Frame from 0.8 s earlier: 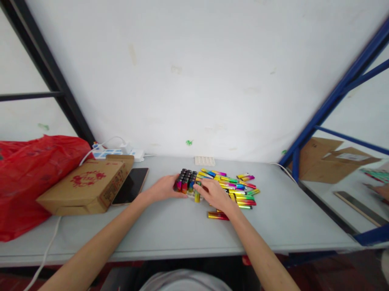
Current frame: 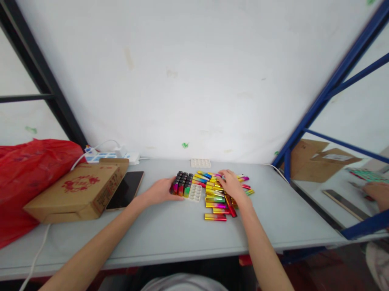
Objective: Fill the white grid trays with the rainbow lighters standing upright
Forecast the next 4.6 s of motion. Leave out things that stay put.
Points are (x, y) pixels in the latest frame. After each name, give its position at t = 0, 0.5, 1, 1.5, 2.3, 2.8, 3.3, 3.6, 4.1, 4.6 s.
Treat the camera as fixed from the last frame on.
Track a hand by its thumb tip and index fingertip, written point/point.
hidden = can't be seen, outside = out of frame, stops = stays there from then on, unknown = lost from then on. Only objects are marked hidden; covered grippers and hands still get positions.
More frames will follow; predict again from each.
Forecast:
purple and gold lighter: (216, 175) (216, 175) (219, 171) (218, 165) (209, 178) (209, 177) (198, 177) (197, 179) stops
right hand: (218, 177)/(217, 176) (223, 176)/(222, 176) (220, 173)/(219, 172) (218, 162)/(219, 168) (205, 167)/(210, 181) (207, 166)/(206, 182) (196, 176)/(199, 185) (197, 176)/(199, 184) (210, 172)/(208, 172) (217, 178)/(215, 176)

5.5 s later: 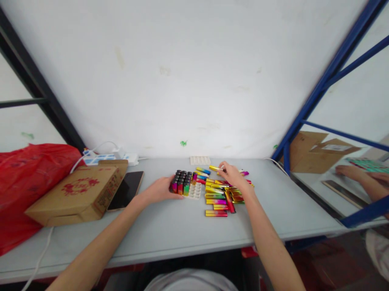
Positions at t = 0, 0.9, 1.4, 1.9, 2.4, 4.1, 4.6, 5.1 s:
gold lighter: (216, 169) (210, 169) (209, 169) (198, 180) (195, 181) stops
silver and gold lighter: (239, 171) (239, 171) (239, 171) (239, 171) (239, 171) (231, 166) (215, 165) (208, 170)
right hand: (218, 171)/(218, 170) (206, 165)/(213, 176) (204, 167)/(209, 176) (197, 176)/(203, 184) (195, 180)/(198, 182) (233, 166)/(235, 164) (211, 159)/(211, 155) unknown

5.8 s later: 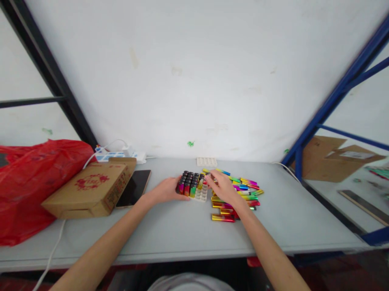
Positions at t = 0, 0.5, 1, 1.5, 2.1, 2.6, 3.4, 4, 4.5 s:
silver and gold lighter: (206, 179) (201, 186) (199, 187) (199, 187) (199, 187) (199, 187) (199, 187) hidden hidden
blue and gold lighter: (223, 171) (223, 171) (223, 171) (221, 171) (221, 166) (221, 172) (223, 173) (202, 189) (199, 189)
right hand: (206, 176)/(209, 183) (199, 185)/(204, 190) (222, 171)/(223, 177) (223, 173)/(223, 173) (222, 162)/(221, 168) (217, 166)/(214, 172) (214, 169)/(216, 178) (201, 184)/(208, 192) (199, 189)/(203, 191)

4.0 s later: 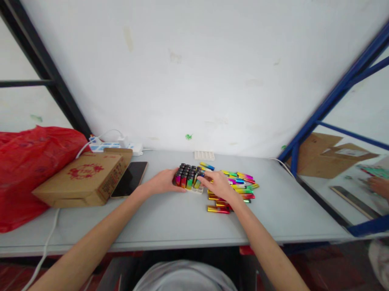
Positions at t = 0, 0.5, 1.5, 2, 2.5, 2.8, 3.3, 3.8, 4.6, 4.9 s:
silver and gold lighter: (204, 164) (204, 164) (204, 164) (210, 165) (215, 167) (212, 172) (213, 172) (204, 179) (197, 181) (196, 182)
right hand: (198, 177)/(204, 185) (196, 182)/(199, 183) (210, 171)/(209, 170) (214, 167)/(214, 166) (213, 160)/(213, 161) (209, 161)/(212, 176) (211, 162)/(212, 178) (202, 173)/(204, 175) (196, 183)/(203, 186) (220, 164)/(219, 174)

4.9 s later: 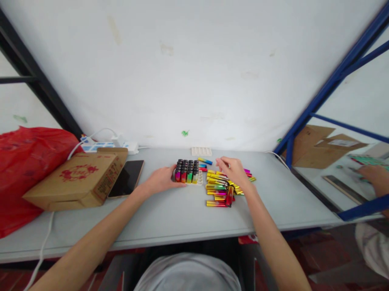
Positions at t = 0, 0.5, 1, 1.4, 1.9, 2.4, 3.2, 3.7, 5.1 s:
red and gold lighter: (230, 196) (230, 196) (234, 170) (213, 155) (212, 166) (212, 167) (202, 166) (201, 168) (199, 170)
right hand: (217, 160)/(217, 170) (235, 207)/(225, 197) (236, 171)/(232, 170) (212, 146)/(212, 160) (210, 158)/(212, 170) (209, 157)/(212, 172) (202, 161)/(201, 166) (200, 168)/(198, 164) (253, 184)/(248, 179)

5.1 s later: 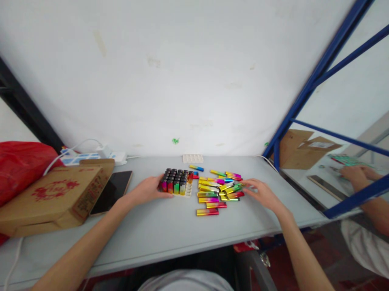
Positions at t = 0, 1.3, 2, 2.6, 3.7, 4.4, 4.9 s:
green and gold lighter: (234, 188) (201, 169) (201, 174) (192, 181) (188, 180) stops
right hand: (244, 189)/(239, 184) (194, 168)/(196, 175) (194, 171)/(197, 180) (191, 179)/(197, 185) (201, 173)/(200, 172) (212, 153)/(213, 154) unknown

